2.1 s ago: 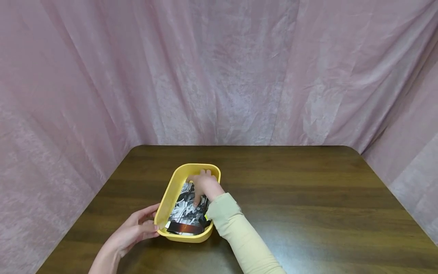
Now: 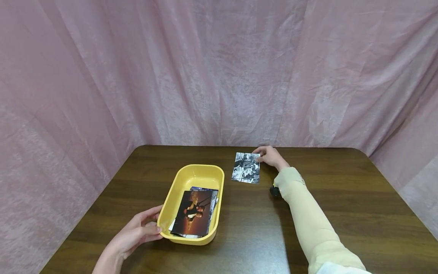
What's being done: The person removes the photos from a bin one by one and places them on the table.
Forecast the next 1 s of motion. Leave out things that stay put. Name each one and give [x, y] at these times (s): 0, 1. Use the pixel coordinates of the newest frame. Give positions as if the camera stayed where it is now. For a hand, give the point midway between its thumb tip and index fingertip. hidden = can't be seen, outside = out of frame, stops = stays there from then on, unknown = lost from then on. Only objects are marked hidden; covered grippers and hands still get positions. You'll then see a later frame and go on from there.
right hand: [252, 156] [236, 140]

